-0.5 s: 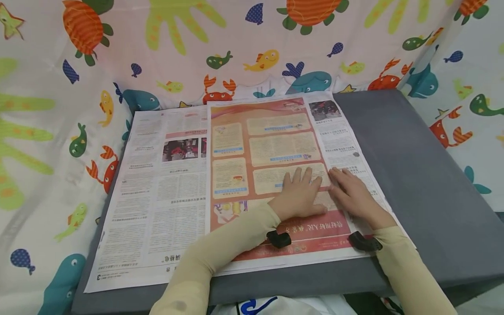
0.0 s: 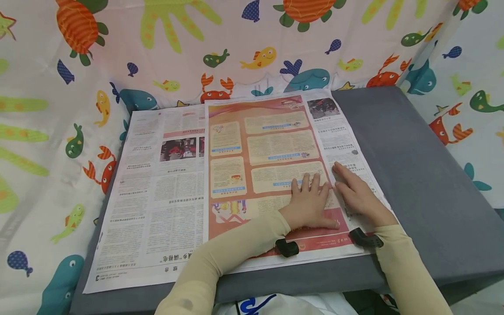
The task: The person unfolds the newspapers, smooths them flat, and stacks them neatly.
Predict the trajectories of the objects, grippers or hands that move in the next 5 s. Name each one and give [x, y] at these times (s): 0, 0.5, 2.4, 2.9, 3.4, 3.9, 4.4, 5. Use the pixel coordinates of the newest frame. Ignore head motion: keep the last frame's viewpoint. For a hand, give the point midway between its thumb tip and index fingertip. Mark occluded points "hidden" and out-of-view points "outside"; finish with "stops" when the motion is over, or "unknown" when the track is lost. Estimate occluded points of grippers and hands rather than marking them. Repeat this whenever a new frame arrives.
newspaper with orange and red cover: [269, 170] [270, 170] hidden hidden [240, 176] stops
left hand: [335, 202] [328, 194] unknown
right hand: [336, 171] [336, 170] [331, 184] [331, 183] [326, 183] [326, 183] [320, 174] [301, 154]

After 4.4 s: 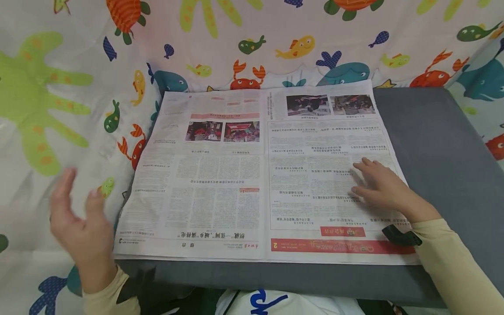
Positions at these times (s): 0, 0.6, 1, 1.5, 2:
left hand: [93, 176] [211, 148] [210, 150] [193, 152] unknown
right hand: [351, 177] [332, 154] [333, 156] [338, 157] [358, 157]

